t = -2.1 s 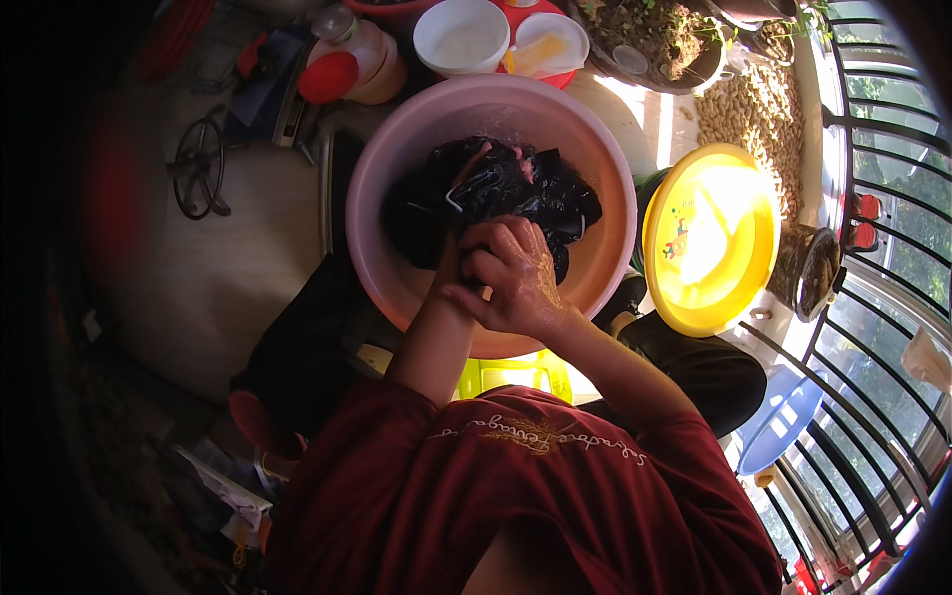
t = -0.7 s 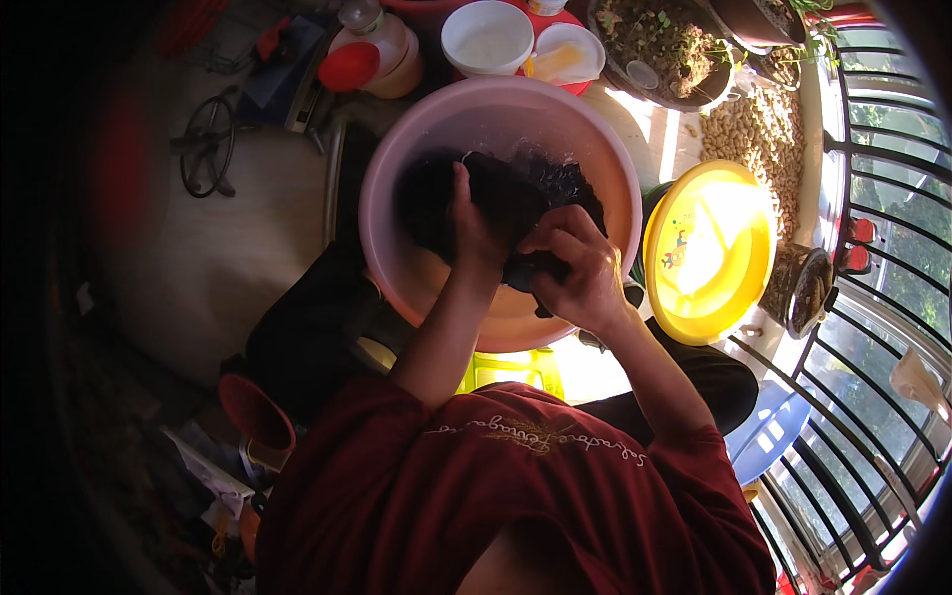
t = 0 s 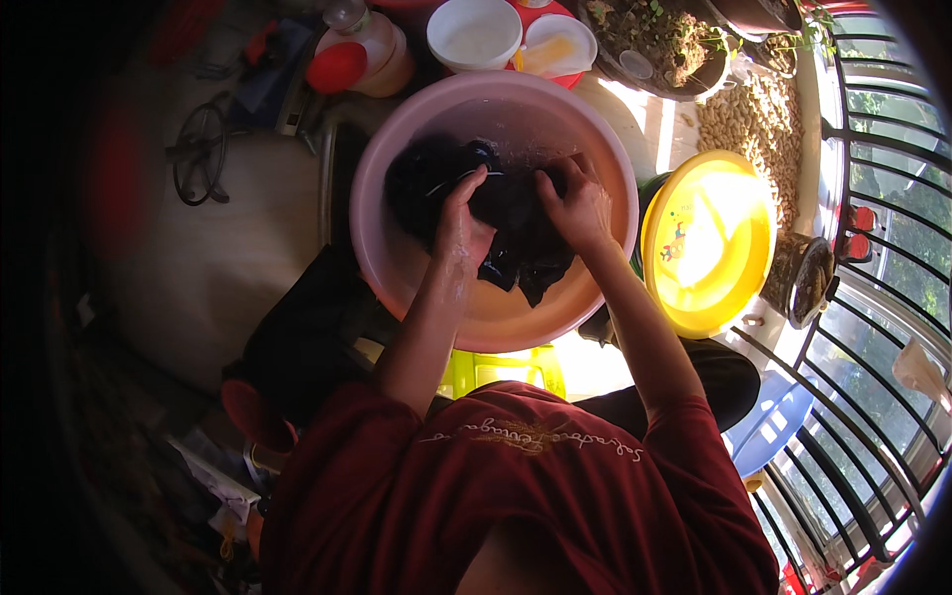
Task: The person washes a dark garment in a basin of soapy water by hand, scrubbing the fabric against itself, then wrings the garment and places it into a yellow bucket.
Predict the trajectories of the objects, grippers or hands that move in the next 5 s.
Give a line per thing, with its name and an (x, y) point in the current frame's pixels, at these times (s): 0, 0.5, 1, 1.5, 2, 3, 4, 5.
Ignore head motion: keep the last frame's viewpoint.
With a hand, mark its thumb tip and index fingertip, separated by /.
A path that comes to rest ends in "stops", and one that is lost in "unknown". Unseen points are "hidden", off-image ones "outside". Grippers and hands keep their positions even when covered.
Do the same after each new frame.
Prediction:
dark wet garment: (519, 220) (518, 231) (527, 203) (500, 236) (513, 208) (513, 216) (505, 214) (521, 197)
left hand: (484, 169)/(498, 163) (497, 148)/(482, 170) (482, 180)/(470, 159) (465, 133)/(499, 116) (499, 233)/(491, 159) (525, 191)/(524, 126) (481, 229)/(487, 152) (501, 227)/(498, 145)
right hand: (537, 181)/(547, 165) (518, 198)/(518, 145) (530, 181)/(525, 124) (528, 261)/(477, 176) (524, 215)/(514, 171) (499, 196)/(490, 146) (529, 216)/(506, 175) (525, 189)/(516, 154)

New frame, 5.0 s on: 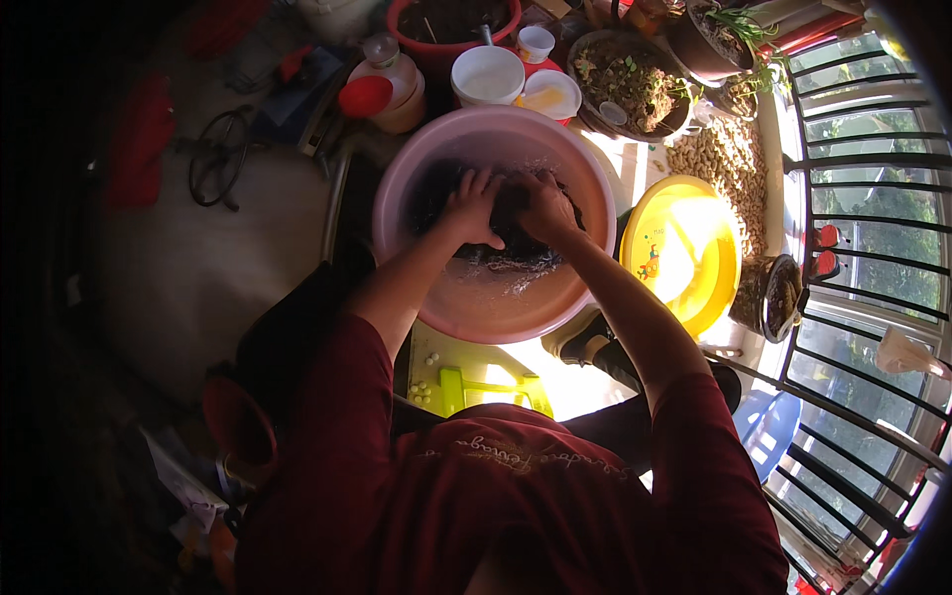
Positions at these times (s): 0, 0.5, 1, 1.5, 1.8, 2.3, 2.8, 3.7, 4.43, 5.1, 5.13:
dark wet garment: (515, 219) (535, 200) (517, 220) (495, 230) (497, 228) (506, 215) (532, 218) (500, 227) (509, 222) (523, 213) (524, 213)
left hand: (496, 248)/(497, 176) (545, 162)/(565, 106) (516, 193)/(541, 146) (483, 262)/(484, 188) (486, 262)/(485, 184) (507, 253)/(488, 173) (578, 201)/(557, 94) (492, 271)/(495, 198) (505, 257)/(493, 185) (566, 234)/(544, 119) (567, 236)/(546, 121)
right hand: (519, 210)/(513, 180) (556, 139)/(549, 80) (520, 196)/(509, 153) (505, 241)/(491, 204) (505, 232)/(494, 198) (505, 201)/(495, 178) (536, 133)/(528, 63) (509, 242)/(506, 202) (515, 204)/(513, 185) (515, 164)/(506, 111) (516, 165)/(507, 114)

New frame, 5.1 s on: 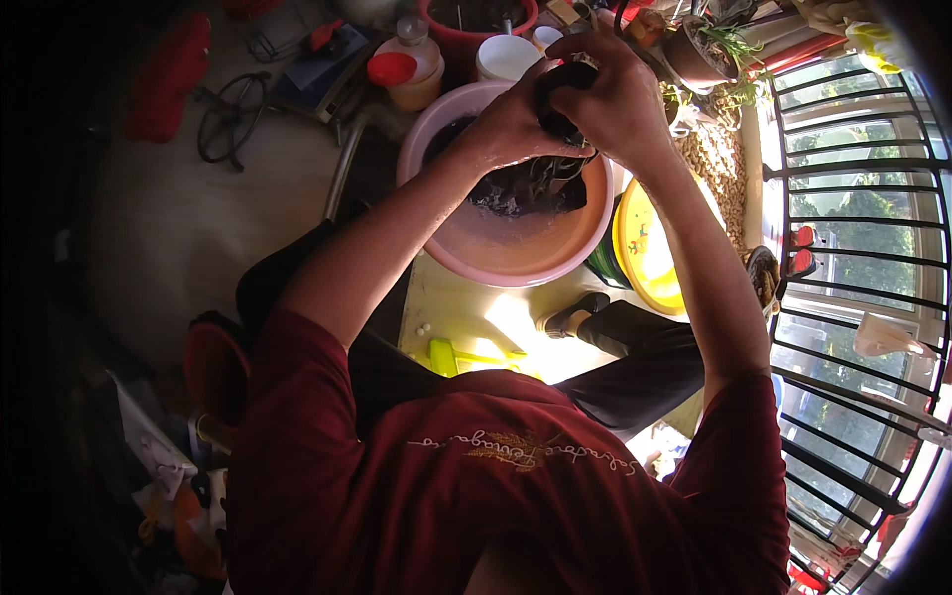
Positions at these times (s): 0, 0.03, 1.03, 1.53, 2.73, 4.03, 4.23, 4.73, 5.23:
dark wet garment: (553, 137) (554, 137) (510, 205) (526, 191) (512, 192) (530, 179) (546, 159) (562, 151) (558, 181)
left hand: (586, 158)/(572, 74) (587, 160)/(573, 76) (493, 222)/(507, 171) (517, 221)/(515, 147) (505, 218)/(502, 156) (502, 202)/(522, 238) (509, 169)/(552, 183) (512, 138)/(575, 151) (533, 162)/(554, 167)
right hand: (556, 92)/(553, 55) (556, 93)/(553, 58) (497, 209)/(510, 182) (527, 160)/(529, 147) (507, 198)/(511, 163) (550, 198)/(550, 170) (562, 192)/(556, 168) (608, 230)/(601, 197) (614, 188)/(624, 161)

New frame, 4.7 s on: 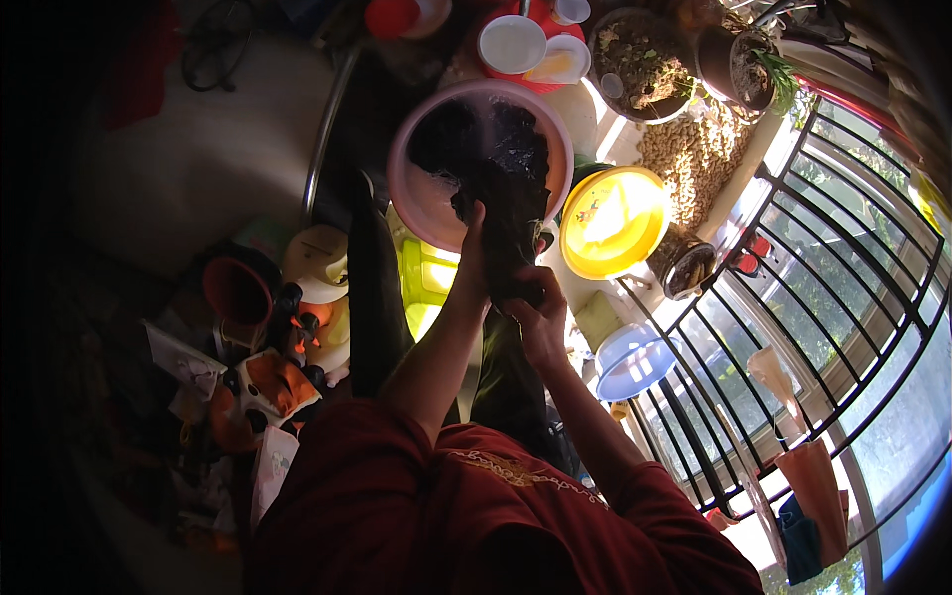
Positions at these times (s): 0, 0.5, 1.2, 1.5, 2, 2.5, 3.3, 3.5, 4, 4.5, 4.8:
dark wet garment: (509, 223) (510, 215) (510, 220) (508, 227) (503, 206) (505, 216) (509, 217) (510, 219) (499, 267) (497, 266) (499, 256)
left hand: (476, 200)/(525, 206) (496, 193)/(511, 200) (498, 207)/(523, 207) (506, 207)/(519, 213) (511, 202)/(504, 196) (500, 203)/(516, 217) (494, 202)/(524, 230) (502, 204)/(517, 214) (526, 232)/(513, 186) (501, 218)/(528, 238) (501, 214)/(527, 236)
right hand: (511, 306)/(518, 278) (525, 280)/(548, 247) (534, 264)/(499, 273) (534, 257)/(499, 278) (542, 272)/(554, 227) (517, 290)/(501, 292) (517, 190)/(503, 188) (511, 197)/(509, 194) (499, 195)/(521, 188) (580, 185)/(534, 175) (557, 187)/(508, 174)

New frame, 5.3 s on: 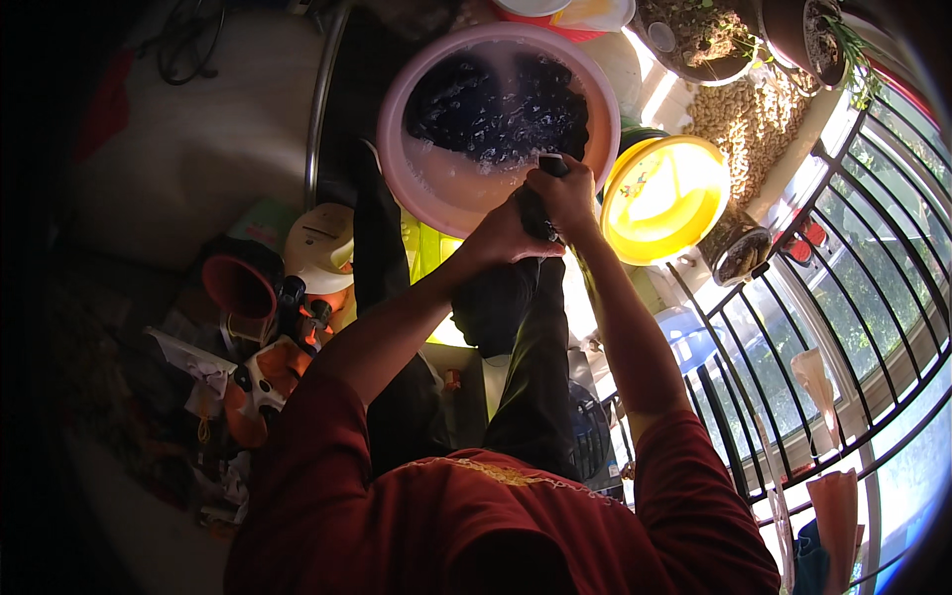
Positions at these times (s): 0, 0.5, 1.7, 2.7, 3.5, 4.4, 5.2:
dark wet garment: (509, 280) (492, 265) (518, 277) (501, 330) (529, 258) (486, 339) (494, 247)
left hand: (559, 251)/(544, 183) (537, 241)/(546, 204) (572, 238)/(546, 179) (565, 284)/(595, 252) (581, 199)/(551, 150) (565, 320)/(593, 251) (561, 230)/(545, 177)
right hand: (532, 174)/(538, 173) (558, 147)/(536, 142) (541, 164)/(546, 171) (617, 257)/(564, 236) (554, 117)/(542, 151) (575, 340)/(569, 304) (535, 143)/(531, 163)

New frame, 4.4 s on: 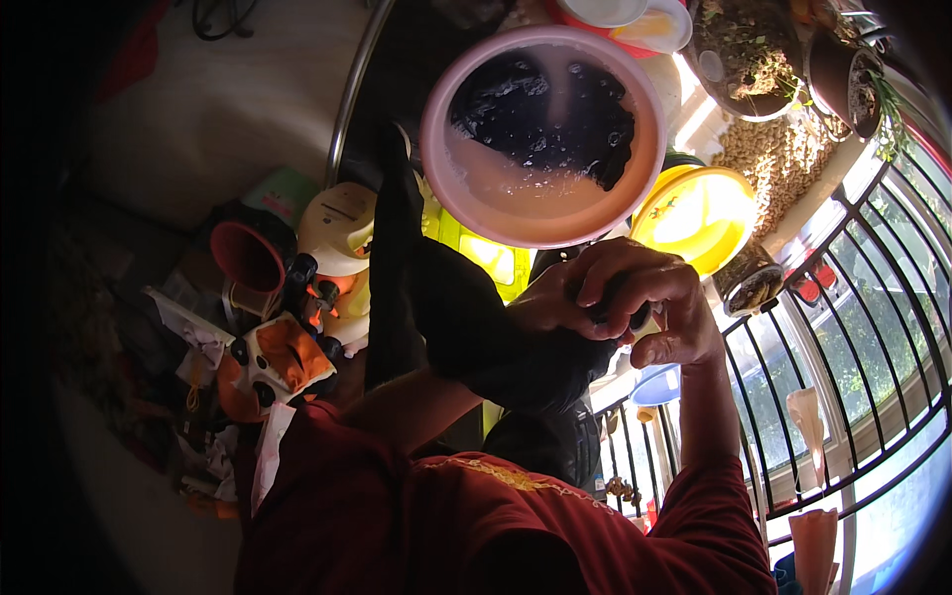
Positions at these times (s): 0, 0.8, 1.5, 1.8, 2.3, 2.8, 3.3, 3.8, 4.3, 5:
dark wet garment: (528, 354) (529, 255) (545, 238) (542, 250) (613, 313) (569, 244) (595, 254) (584, 300) (638, 393) (531, 260)
left hand: (606, 343)/(638, 276) (597, 246)/(588, 191) (544, 201)/(538, 192) (486, 182)/(491, 181) (600, 365)/(631, 313) (572, 327)/(591, 321) (546, 290)/(616, 271) (544, 310)/(611, 285) (574, 333)/(595, 281) (480, 199)/(481, 153)
right hand: (627, 369)/(620, 330) (588, 157)/(578, 175) (543, 329)/(543, 318) (614, 326)/(634, 328) (640, 200)/(644, 205) (611, 162)/(618, 166) (625, 168)/(622, 184) (655, 194)/(601, 197) (755, 338)/(747, 299) (643, 263)/(644, 270)

